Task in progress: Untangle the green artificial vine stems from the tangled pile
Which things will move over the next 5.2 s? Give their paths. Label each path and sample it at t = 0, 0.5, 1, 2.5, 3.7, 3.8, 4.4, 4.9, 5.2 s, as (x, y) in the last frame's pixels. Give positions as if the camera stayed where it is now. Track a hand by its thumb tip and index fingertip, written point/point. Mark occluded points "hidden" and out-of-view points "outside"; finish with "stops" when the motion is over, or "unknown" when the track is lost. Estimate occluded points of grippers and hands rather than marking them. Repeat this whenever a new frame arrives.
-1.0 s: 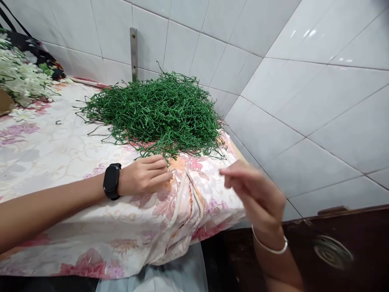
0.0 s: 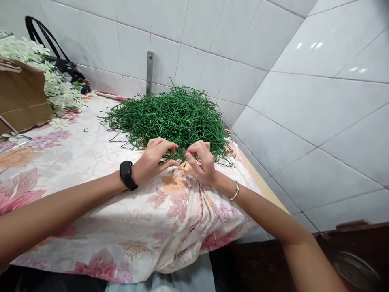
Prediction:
green artificial vine stem: (177, 158) (177, 158) (176, 160) (172, 159) (179, 156) (179, 157) (177, 163) (172, 167) (173, 166)
left hand: (179, 163)/(178, 148) (176, 158)/(181, 152) (179, 161)/(177, 156) (174, 154)/(173, 155) (177, 158)/(179, 154) (176, 157)/(180, 152) (177, 160)/(178, 158) (174, 162)/(173, 161) (175, 163)/(174, 161)
right hand: (188, 153)/(188, 153) (183, 159)/(183, 158) (185, 156)/(182, 158) (186, 161)/(181, 164) (189, 157)/(184, 154) (190, 157)/(184, 153) (185, 161)/(182, 158) (180, 166)/(176, 162) (184, 165)/(179, 164)

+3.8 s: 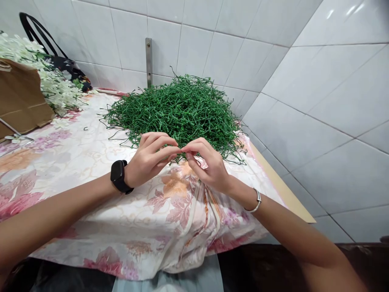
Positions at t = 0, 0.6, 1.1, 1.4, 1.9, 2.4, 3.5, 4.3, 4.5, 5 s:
green artificial vine stem: (179, 156) (176, 163) (171, 167) (172, 167) (170, 168) (168, 165) (171, 164) (170, 163) (171, 165) (172, 165)
left hand: (176, 156)/(180, 151) (177, 159)/(177, 157) (174, 161)/(172, 160) (174, 163)/(173, 161) (179, 169)/(173, 164) (174, 160)/(169, 158) (171, 161)/(175, 160) (176, 158)/(176, 156) (177, 161)/(177, 159) (177, 161)/(179, 160)
right hand: (190, 156)/(183, 152) (186, 160)/(182, 157) (180, 167)/(175, 162) (184, 166)/(179, 164) (182, 172)/(178, 167) (181, 163)/(173, 156) (187, 163)/(187, 159) (184, 156)/(183, 150) (185, 161)/(179, 155) (187, 162)/(180, 164)

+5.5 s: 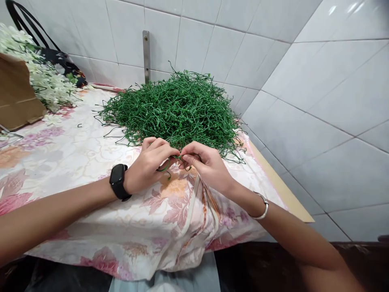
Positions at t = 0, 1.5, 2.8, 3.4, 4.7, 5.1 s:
green artificial vine stem: (173, 162) (168, 170) (179, 168) (178, 169) (172, 165) (153, 156)
left hand: (174, 159)/(178, 156) (177, 171)/(178, 164) (179, 172)/(179, 173) (179, 176)/(179, 177) (176, 167)/(173, 169) (158, 140)/(157, 143)
right hand: (185, 156)/(182, 157) (182, 167)/(181, 170) (184, 160)/(184, 167) (183, 161)/(184, 172) (182, 168)/(179, 166) (203, 143)/(201, 142)

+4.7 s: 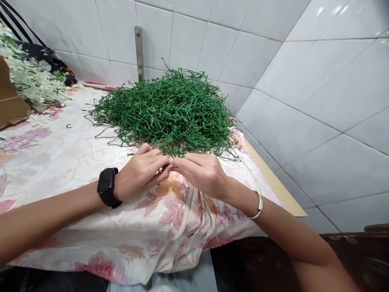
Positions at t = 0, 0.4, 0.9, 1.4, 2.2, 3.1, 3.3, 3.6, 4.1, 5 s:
green artificial vine stem: (167, 165) (146, 156) (148, 157) (146, 152) (165, 154) (163, 166) (163, 165) (162, 162) (163, 167) (152, 157)
left hand: (171, 167)/(168, 169) (151, 139)/(151, 143) (152, 139)/(159, 145) (153, 136)/(158, 129) (162, 155)/(169, 150) (171, 159)/(170, 163) (170, 157)/(172, 161) (170, 156)/(173, 158) (170, 166)/(170, 172) (155, 146)/(160, 146)
right hand: (177, 168)/(175, 166) (198, 141)/(196, 141) (188, 63)/(183, 65) (180, 77)/(177, 88) (178, 144)/(174, 150) (171, 156)/(173, 158) (173, 156)/(174, 157) (173, 158)/(172, 155) (170, 164)/(172, 170) (210, 120)/(202, 135)

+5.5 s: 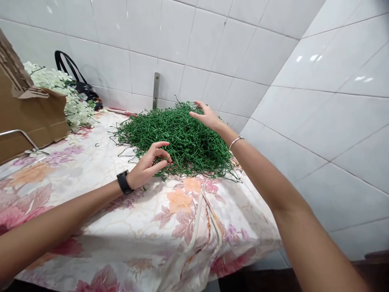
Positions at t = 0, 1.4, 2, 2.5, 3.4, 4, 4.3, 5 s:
green artificial vine stem: (163, 166) (166, 136) (211, 95) (244, 67) (182, 103) (218, 96) (222, 89) (204, 97)
left hand: (167, 161)/(170, 145) (157, 142)/(160, 137) (155, 139)/(158, 138) (200, 89)/(207, 141) (190, 113)/(188, 111) (187, 115)/(191, 98) (182, 109)/(184, 86) (196, 112)/(200, 115)
right hand: (191, 112)/(194, 102) (175, 130)/(178, 135) (227, 84)/(211, 98) (245, 82)/(231, 77) (211, 107)/(211, 79) (236, 89)/(240, 85) (255, 78)/(252, 77) (233, 87)/(225, 83)

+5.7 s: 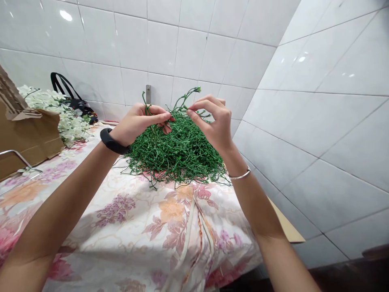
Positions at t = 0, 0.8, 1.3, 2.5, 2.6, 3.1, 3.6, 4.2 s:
green artificial vine stem: (179, 104) (144, 108) (196, 106) (180, 114) (178, 120) (179, 132) (154, 198) (154, 206)
left hand: (171, 115)/(174, 121) (94, 70)/(54, 61) unknown
right hand: (190, 111)/(189, 112) (197, 107)/(200, 113) (200, 104)/(199, 107) (184, 119)/(179, 98) (180, 123)/(173, 109) (183, 128)/(182, 137) (186, 166)/(182, 172) (186, 175)/(182, 177)

